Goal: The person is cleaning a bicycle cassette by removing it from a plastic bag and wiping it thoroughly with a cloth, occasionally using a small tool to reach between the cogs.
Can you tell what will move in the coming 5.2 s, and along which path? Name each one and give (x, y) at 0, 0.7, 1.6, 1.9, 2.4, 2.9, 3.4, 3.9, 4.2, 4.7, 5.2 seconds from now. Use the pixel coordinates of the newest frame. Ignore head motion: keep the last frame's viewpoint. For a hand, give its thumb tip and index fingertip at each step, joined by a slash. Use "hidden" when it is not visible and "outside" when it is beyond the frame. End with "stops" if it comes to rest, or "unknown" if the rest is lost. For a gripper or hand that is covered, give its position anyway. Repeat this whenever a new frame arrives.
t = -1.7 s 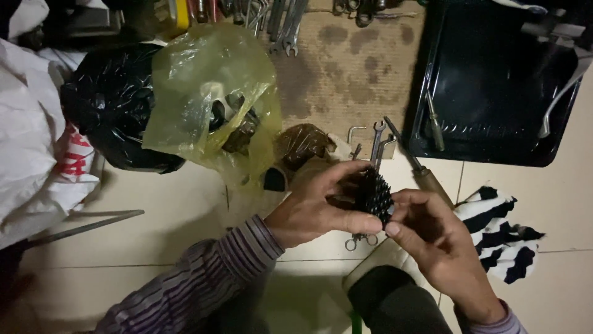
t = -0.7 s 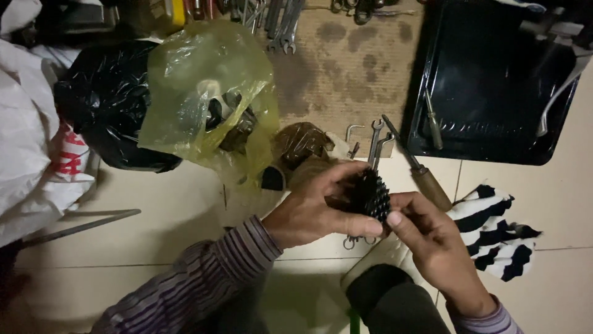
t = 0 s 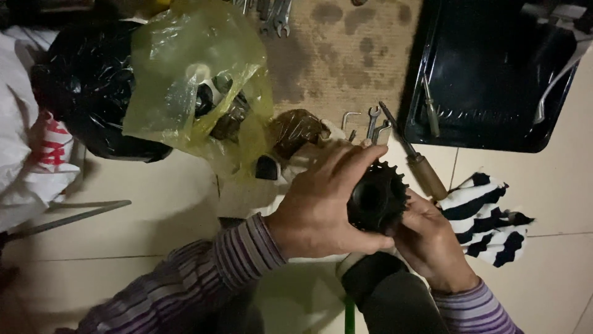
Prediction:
black bicycle cassette: (378, 197) (387, 206) (382, 205) (385, 200) (385, 201) (376, 197) (366, 199) (371, 199) stops
small black socket tool: hidden hidden hidden hidden hidden (403, 202) (392, 203) (392, 202) (389, 208) stops
left hand: (388, 240)/(381, 143) (388, 243)/(395, 152) (393, 253)/(398, 152) (395, 253)/(397, 154) (391, 252)/(392, 157) (372, 204)/(380, 186) (359, 180)/(369, 187) (366, 190)/(372, 186) (365, 198)/(377, 184) (366, 202)/(376, 179) (368, 206)/(374, 184)
right hand: (388, 228)/(377, 201) (391, 243)/(388, 236) (409, 211)/(392, 184) (410, 211)/(395, 205) (413, 215)/(397, 202) (411, 222)/(414, 193) (398, 226)/(398, 205) (395, 227)/(403, 200) (391, 231)/(397, 207) (391, 222)/(392, 208) (390, 225)/(391, 203)

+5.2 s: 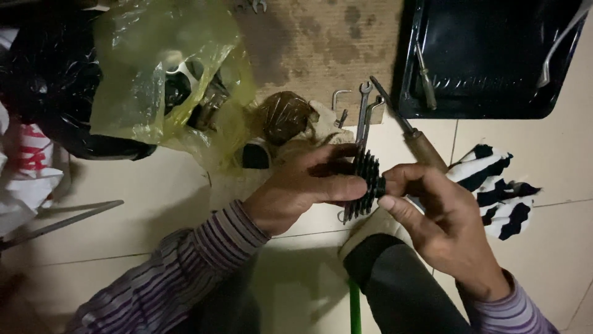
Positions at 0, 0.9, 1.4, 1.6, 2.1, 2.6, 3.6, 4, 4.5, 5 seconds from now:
black bicycle cassette: (362, 185) (363, 182) (363, 183) (361, 187) (363, 184) (360, 187) (335, 155) (347, 170) (344, 173) (351, 175)
small black socket tool: (380, 186) (381, 184) (381, 185) (381, 186) (381, 188) (387, 183) (399, 173) (373, 176) stops
left hand: (356, 190)/(364, 165) (357, 190)/(366, 159) (356, 191)/(367, 166) (355, 189)/(365, 165) (360, 195)/(370, 166) (358, 193)/(369, 164) (308, 127)/(346, 135) (333, 152)/(350, 156) (335, 153)/(350, 161) (339, 165)/(354, 173)
right hand: (382, 207)/(383, 184) (383, 201)/(379, 189) (381, 211)/(381, 182) (381, 199)/(377, 189) (383, 209)/(381, 176) (380, 201)/(375, 182) (410, 189)/(413, 165) (380, 198)/(384, 172) (378, 204)/(381, 184) (371, 201)/(373, 175)

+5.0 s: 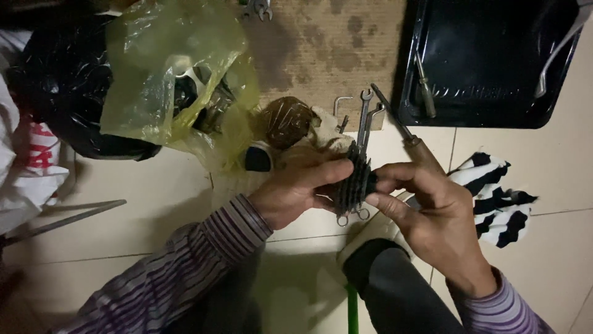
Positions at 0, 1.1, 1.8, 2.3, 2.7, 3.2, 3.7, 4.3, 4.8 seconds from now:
left hand: (343, 169)/(357, 177) (349, 181)/(361, 157) (349, 187)/(362, 166) (352, 192)/(365, 163) (353, 193)/(366, 164) (354, 198)/(368, 169) (354, 196)/(365, 162) (352, 195)/(365, 162) (350, 193)/(363, 162)
right hand: (374, 204)/(376, 179) (381, 188)/(375, 192) (377, 198)/(376, 182) (384, 190)/(374, 183) (384, 187)/(374, 181) (383, 196)/(378, 185) (385, 196)/(378, 184) (384, 189)/(374, 183) (376, 194)/(367, 193)

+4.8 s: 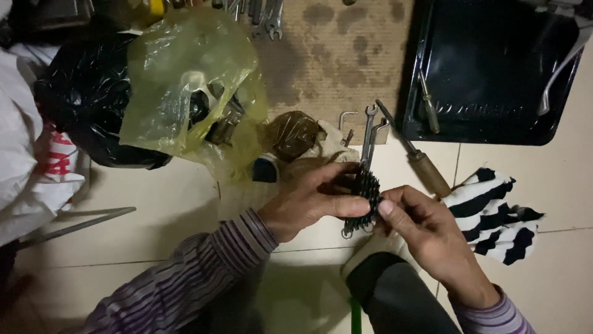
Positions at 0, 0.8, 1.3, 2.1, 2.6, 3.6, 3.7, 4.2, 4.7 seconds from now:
right hand: (382, 210)/(373, 208) (386, 211)/(376, 207) (385, 209)/(375, 213) (382, 222)/(378, 201) (384, 209)/(374, 211) (381, 217)/(378, 197) (381, 220)/(377, 199) (377, 224)/(376, 199) (381, 216)/(376, 200)

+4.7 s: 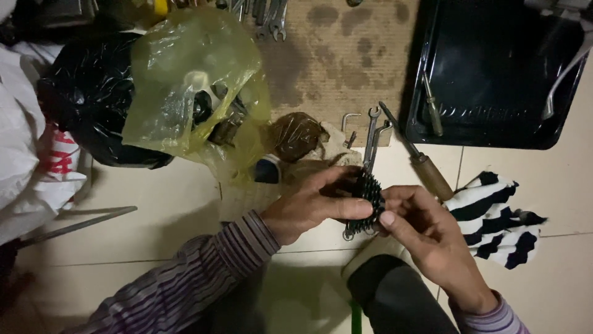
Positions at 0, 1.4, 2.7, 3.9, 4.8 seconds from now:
black bicycle cassette: (365, 201) (365, 215) (316, 165) (341, 173) (322, 168)
small black socket tool: (382, 205) hidden hidden (364, 172) (355, 117)
beige cleaning cloth: (325, 156) hidden (343, 170) (348, 196) (348, 196)
left hand: (361, 211)/(372, 184) (355, 263)/(381, 176) (284, 143)/(316, 135) (335, 175)/(344, 147) (303, 152)/(326, 147)
right hand: (384, 219)/(379, 203) (388, 223)/(379, 212) (342, 192)/(337, 171) (374, 185)/(373, 168) (344, 96)/(349, 75)

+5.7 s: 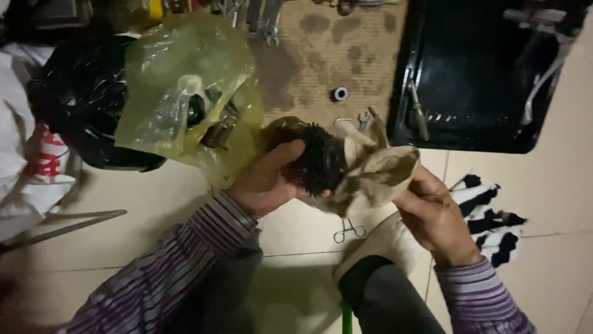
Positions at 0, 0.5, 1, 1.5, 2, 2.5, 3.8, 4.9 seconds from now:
black bicycle cassette: (322, 161) (349, 176) (337, 173) (335, 172) (333, 172) (346, 178) (347, 180) (329, 194)
beige cleaning cloth: (372, 174) (396, 178) (373, 177) (362, 175) (349, 187) (356, 204) (381, 205) (365, 208)
left hand: (299, 143)/(322, 141) (330, 157)/(354, 159) (324, 154)/(345, 154) (319, 156)/(341, 154) (323, 162)/(343, 154) (362, 211)/(349, 135) (336, 182)/(341, 169) (313, 186)/(323, 173)
right hand: (386, 190)/(378, 178) (386, 155)/(391, 149) (367, 166)/(374, 154) (359, 167)/(365, 150) (361, 183)/(361, 170) (361, 187)/(358, 153) (379, 189)/(382, 152) (358, 187)/(362, 171)

